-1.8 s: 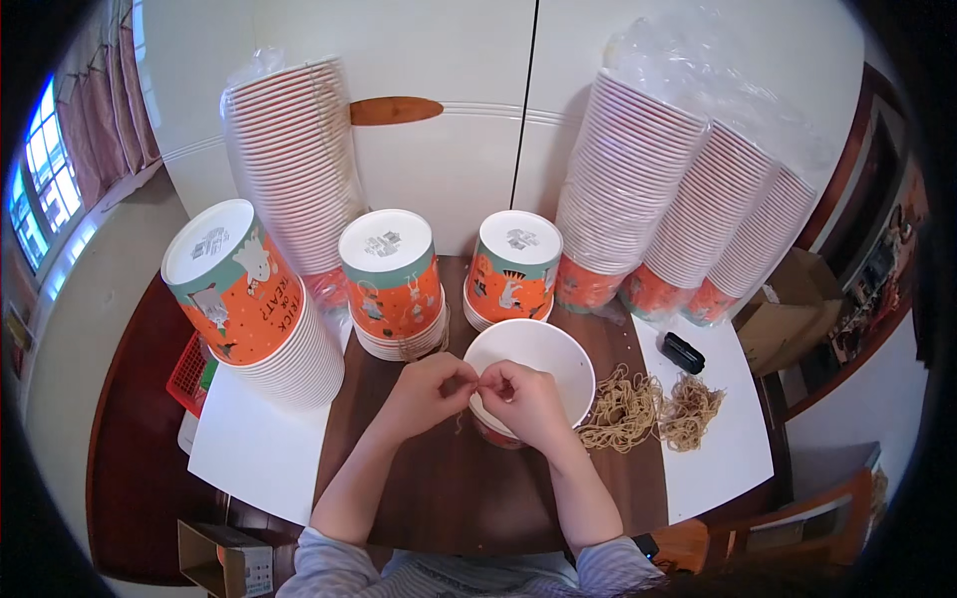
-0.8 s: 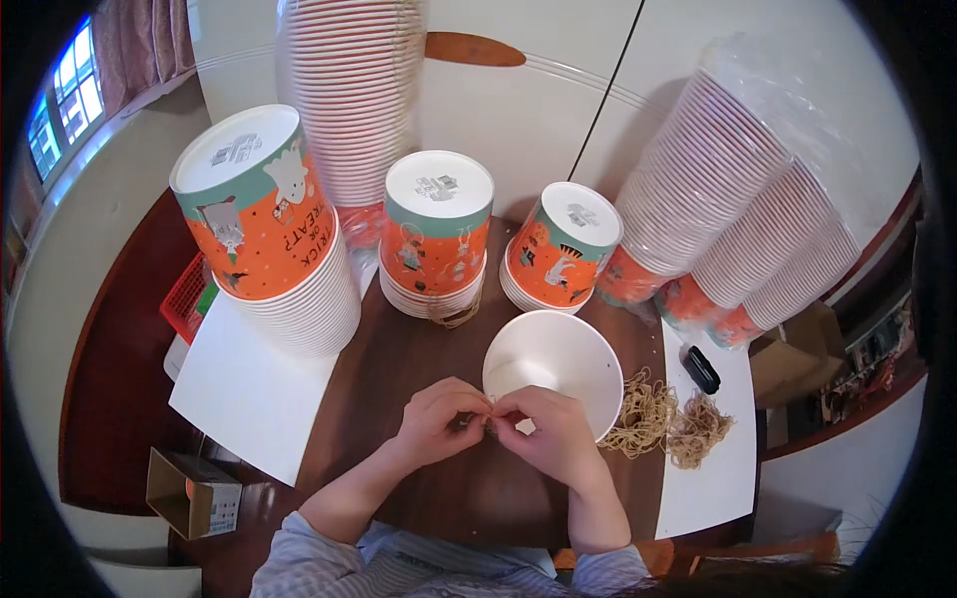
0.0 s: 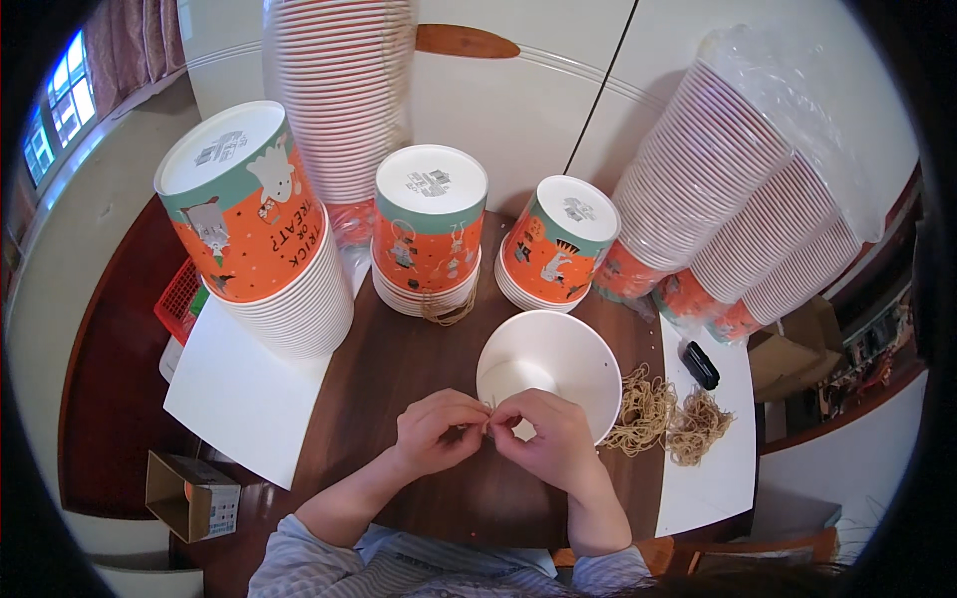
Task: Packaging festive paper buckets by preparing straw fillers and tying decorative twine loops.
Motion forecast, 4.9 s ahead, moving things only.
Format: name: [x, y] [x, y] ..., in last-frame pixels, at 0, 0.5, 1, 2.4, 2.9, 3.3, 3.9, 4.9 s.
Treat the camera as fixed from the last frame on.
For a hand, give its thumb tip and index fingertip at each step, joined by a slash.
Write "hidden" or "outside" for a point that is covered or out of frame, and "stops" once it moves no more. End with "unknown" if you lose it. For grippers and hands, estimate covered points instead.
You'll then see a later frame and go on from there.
left hand: [481, 422]/[481, 415] [482, 423]/[481, 415] [484, 426]/[482, 420] [480, 419]/[480, 414] [477, 420]/[478, 412] [480, 420]/[480, 412] [481, 420]/[477, 413] [458, 409]/[456, 406]
right hand: [497, 427]/[499, 416] [496, 424]/[500, 416] [494, 425]/[498, 416] [496, 425]/[496, 416] [498, 426]/[495, 391] [495, 428]/[495, 410] [500, 416]/[500, 406] [502, 409]/[503, 402]

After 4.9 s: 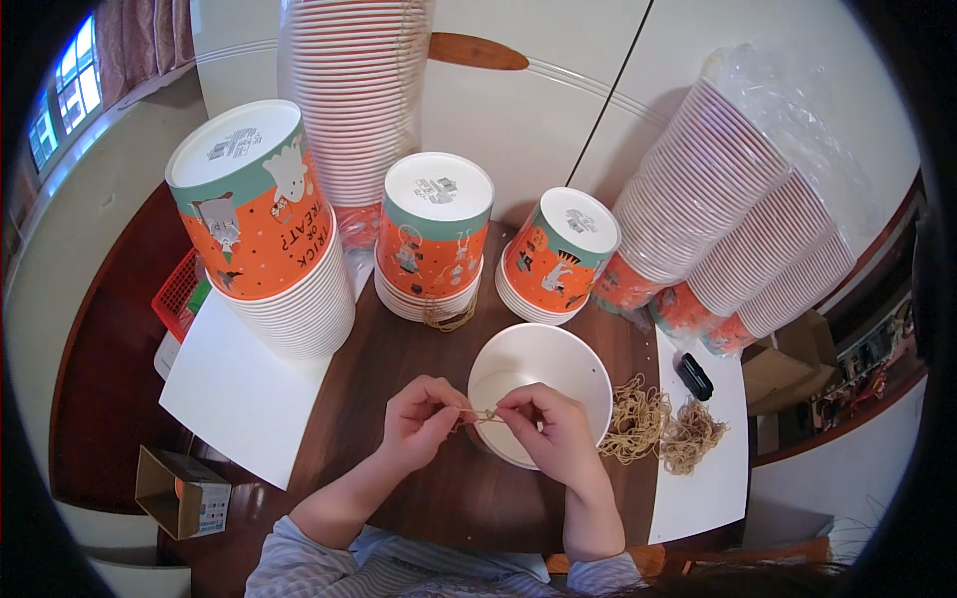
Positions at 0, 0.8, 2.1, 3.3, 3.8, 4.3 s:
left hand: [459, 413]/[458, 410] [466, 408]/[475, 417] [477, 418]/[481, 411] [475, 423]/[479, 417] [476, 415]/[477, 413] [465, 416]/[469, 415]

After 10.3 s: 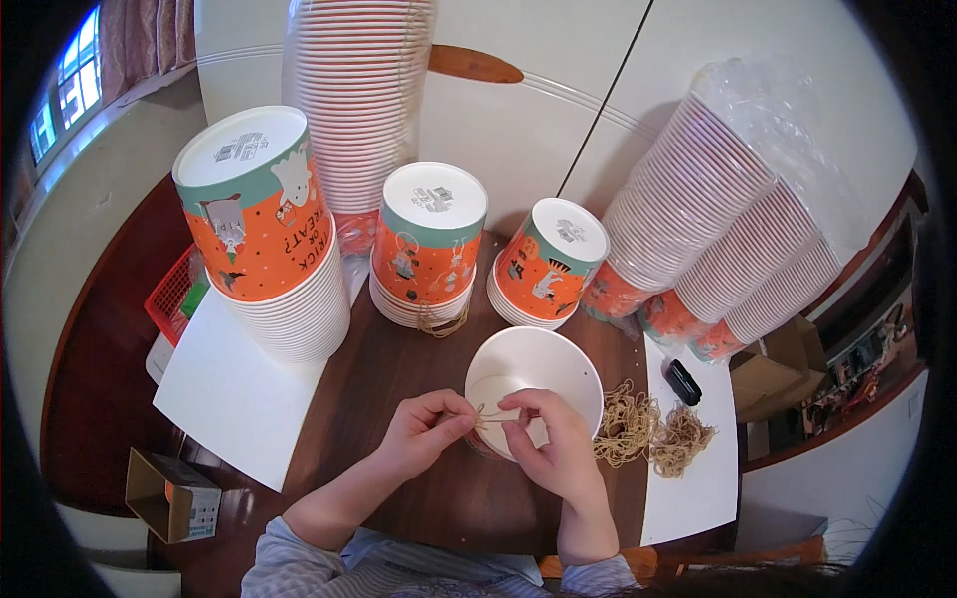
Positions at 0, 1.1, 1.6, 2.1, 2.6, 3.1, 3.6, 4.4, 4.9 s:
open orange paper bucket with white interior: [534, 395] [534, 395] [534, 395] [534, 395] [534, 395] [534, 395] [534, 395] [523, 414] [525, 422]
strand of jute twine: [487, 417] [508, 421] [517, 456] [454, 470] [448, 479] [451, 486] [448, 486] [455, 494] [448, 527]
left hand: [474, 423]/[475, 421] [452, 402]/[456, 402] [456, 411]/[456, 407] [430, 477]/[431, 470] [444, 486]/[446, 474] [453, 497]/[462, 494] [440, 493]/[454, 497] [453, 471]/[465, 473] [455, 464]/[456, 462]
right hand: [505, 424]/[508, 405] [564, 415]/[573, 405] [590, 501]/[599, 491] [455, 556]/[449, 545] [446, 562]/[442, 549] [444, 565]/[443, 554] [447, 571]/[442, 559] outside/[435, 596] outside

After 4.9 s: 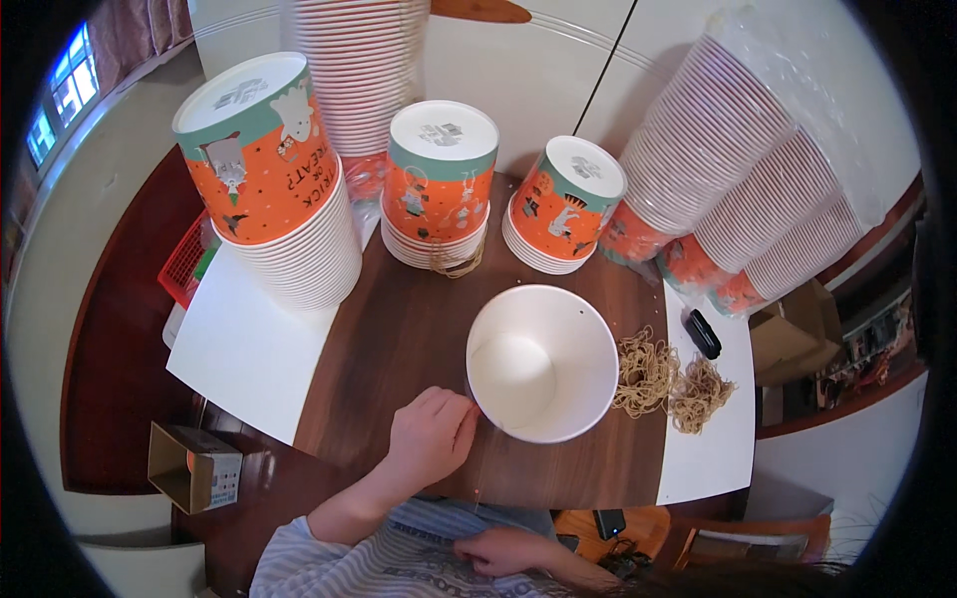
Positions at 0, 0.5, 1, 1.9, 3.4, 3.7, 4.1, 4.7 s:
open orange paper bucket with white interior: [541, 363] [541, 388] [537, 383] [489, 381] [584, 348] [563, 388] [575, 392] [579, 387]
strand of jute twine: [462, 478] [500, 480] [510, 474] [505, 479] [481, 413] [468, 426] [477, 436] [481, 453]
left hand: [469, 409]/[470, 407] [485, 458]/[484, 442] [504, 489]/[508, 489] [498, 489]/[502, 488] [374, 409]/[375, 402] [422, 393]/[424, 386] [453, 418]/[452, 395] [461, 472]/[470, 451]
right hand: [474, 565]/[461, 557] [498, 538]/[490, 528] [517, 473]/[514, 460] [511, 465]/[504, 456] [636, 393]/[635, 389] [632, 391]/[628, 386] [626, 402]/[631, 396] [509, 455]/[506, 443]

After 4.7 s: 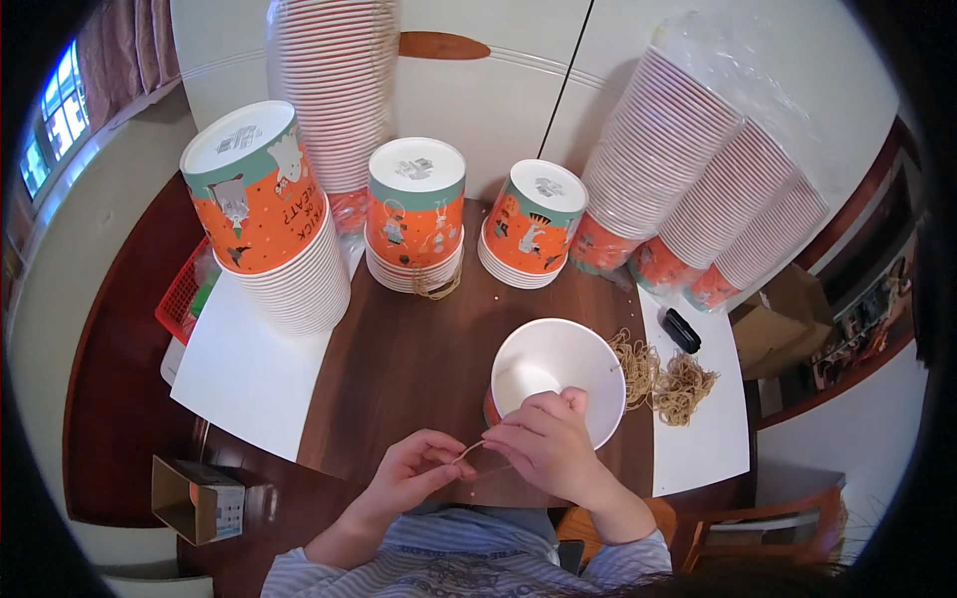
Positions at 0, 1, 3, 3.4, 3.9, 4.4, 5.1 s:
strand of jute twine: [470, 450] [492, 458] [492, 406] [504, 392] [521, 388] [510, 351] [523, 345]
left hand: [453, 470]/[459, 450] [483, 462]/[483, 454] [475, 425]/[482, 426] [544, 487]/[571, 459] [497, 406]/[524, 370] [497, 342]/[512, 321] [506, 361]/[515, 343]
right hand: [495, 450]/[491, 438] [502, 463]/[503, 457] [532, 385]/[534, 380] [521, 388]/[524, 380] [528, 375]/[521, 372] [531, 340]/[534, 344] [546, 334]/[545, 333]

